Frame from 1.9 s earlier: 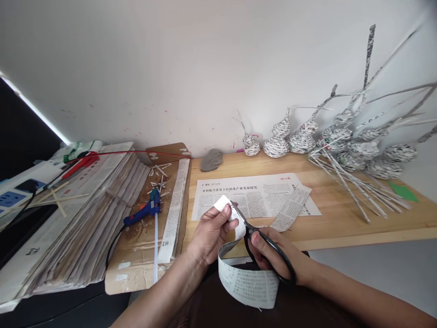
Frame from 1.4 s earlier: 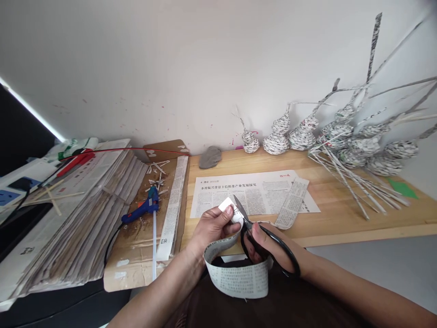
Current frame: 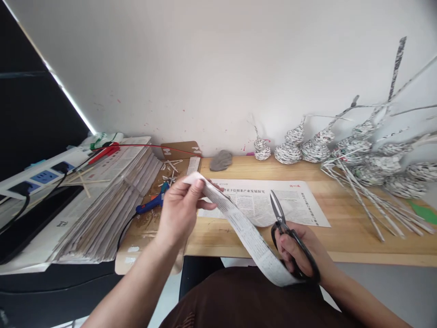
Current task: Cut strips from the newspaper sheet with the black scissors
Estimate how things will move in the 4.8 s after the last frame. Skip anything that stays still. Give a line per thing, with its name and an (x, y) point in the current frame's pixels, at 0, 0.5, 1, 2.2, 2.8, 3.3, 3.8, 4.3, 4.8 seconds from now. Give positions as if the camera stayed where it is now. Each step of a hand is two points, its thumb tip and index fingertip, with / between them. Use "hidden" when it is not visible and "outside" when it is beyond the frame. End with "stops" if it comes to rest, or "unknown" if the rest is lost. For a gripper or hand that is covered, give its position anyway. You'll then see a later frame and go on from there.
long newspaper strip: (251, 239) (176, 139) (163, 155) (181, 202) (182, 203) (183, 202) (184, 200) stops
left hand: (206, 180)/(211, 184) (131, 63)/(137, 72) (151, 136)/(153, 141) (174, 208)/(184, 214) (189, 191)/(186, 186) unknown
right hand: (277, 234)/(284, 251) (278, 220)/(289, 239) (277, 221)/(288, 242) (276, 230)/(287, 247) (277, 229)/(286, 248) (277, 232)/(283, 246) (277, 233)/(284, 247) (278, 231)/(286, 247) (275, 236)/(285, 249)

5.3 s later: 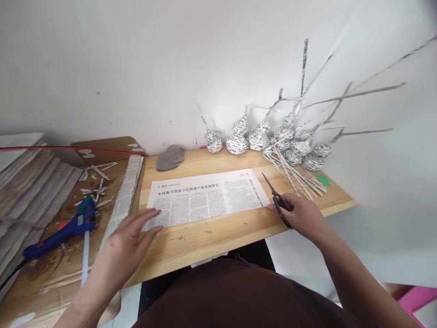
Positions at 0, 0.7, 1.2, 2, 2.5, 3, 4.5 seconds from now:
black scissors: (278, 200) (284, 184) stops
newspaper sheet: (208, 197) (208, 197) (208, 197) (208, 197) (208, 197) (207, 203) (210, 223)
left hand: (157, 226)/(158, 209) (175, 230)/(181, 212) (200, 250)/(208, 233) (207, 287)/(225, 259) (205, 303)/(216, 280) (183, 238)/(178, 210) (169, 264)/(171, 237)
right hand: (269, 203)/(284, 212) (282, 188)/(289, 189) (245, 214)/(243, 194) (245, 213)/(243, 194) (245, 214)/(243, 194) (247, 222)/(242, 202) (269, 236)/(271, 231)

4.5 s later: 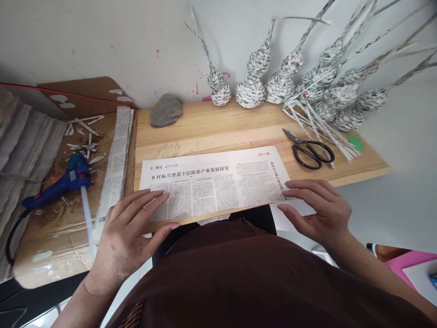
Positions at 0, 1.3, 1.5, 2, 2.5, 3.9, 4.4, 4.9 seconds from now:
newspaper sheet: (213, 184) (218, 184) (217, 181) (218, 175) stops
left hand: (171, 221)/(169, 197) (199, 224)/(198, 200) (188, 209)/(194, 200) (173, 195)/(166, 197) (170, 193)/(159, 196) (159, 195)/(155, 194) (159, 203)/(154, 204) (160, 202)/(153, 202)
right hand: (281, 201)/(285, 196) (261, 202)/(250, 195) (261, 198)/(252, 195) (258, 181)/(269, 185) (257, 179)/(272, 182) unknown

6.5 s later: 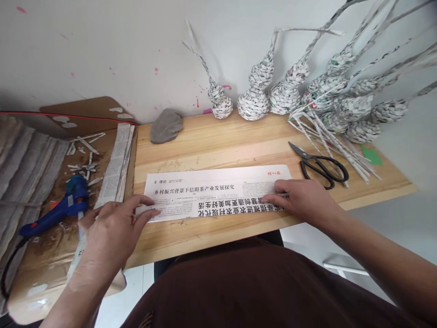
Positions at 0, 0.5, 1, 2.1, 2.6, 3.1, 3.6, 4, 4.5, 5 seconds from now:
left hand: (154, 208)/(150, 205) (152, 207)/(150, 205) (154, 208)/(150, 206) (154, 209)/(150, 206) (154, 211)/(148, 205) (153, 211)/(149, 205) (154, 211)/(147, 204) (155, 211)/(146, 206) (152, 208)/(146, 210) (153, 207)/(143, 211)
right hand: (261, 196)/(282, 199) (262, 195)/(281, 199) (263, 197)/(282, 201) (265, 200)/(284, 201) (267, 202)/(287, 202) (271, 207)/(295, 210) (267, 203)/(288, 207) (270, 203)/(287, 207) (265, 202)/(286, 206) (264, 202)/(280, 203)

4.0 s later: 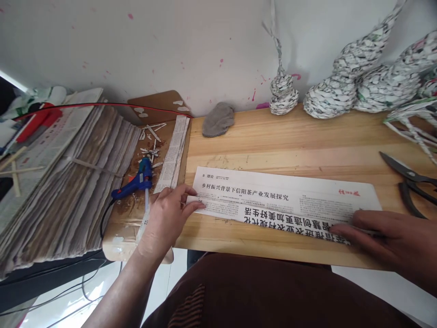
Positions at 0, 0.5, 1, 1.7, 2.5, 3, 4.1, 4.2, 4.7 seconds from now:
newspaper sheet: (278, 200) (279, 199) (280, 200) (311, 207) (301, 209) (283, 215) (286, 225) (285, 220) (285, 220)
left hand: (201, 202)/(194, 196) (199, 199)/(194, 199) (199, 198)/(191, 200) (194, 217)/(214, 202) (234, 246)/(243, 209) (250, 267)/(254, 216) (261, 258)/(258, 217) (261, 259)/(262, 217) (261, 262)/(267, 222)
right hand: (336, 229)/(363, 240) (333, 226)/(364, 239) (333, 227)/(353, 232) (334, 222)/(362, 236) (367, 217)/(360, 211) (380, 216)/(371, 208) (248, 266)/(256, 214) (256, 265)/(264, 213) (329, 266)/(345, 220)

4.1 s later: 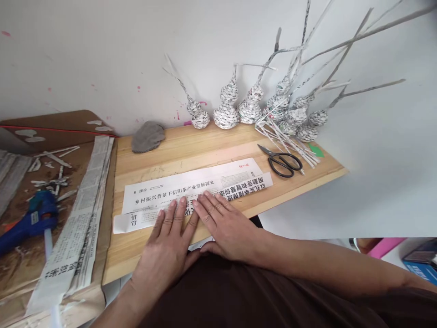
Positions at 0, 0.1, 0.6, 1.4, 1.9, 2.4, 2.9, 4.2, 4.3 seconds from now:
left hand: (206, 243)/(197, 209) (207, 245)/(199, 207) (207, 246)/(201, 207) (210, 249)/(202, 206) (231, 251)/(218, 201) (202, 263)/(177, 205) (173, 251)/(134, 210) (172, 212)/(187, 200) (170, 202)/(185, 190)
right hand: (195, 255)/(193, 205) (202, 249)/(199, 202) (249, 222)/(247, 186) (257, 214)/(261, 179) (237, 229)/(228, 198) (244, 213)/(232, 195) (242, 212)/(232, 193) (263, 214)/(250, 204) (270, 216)/(254, 212)

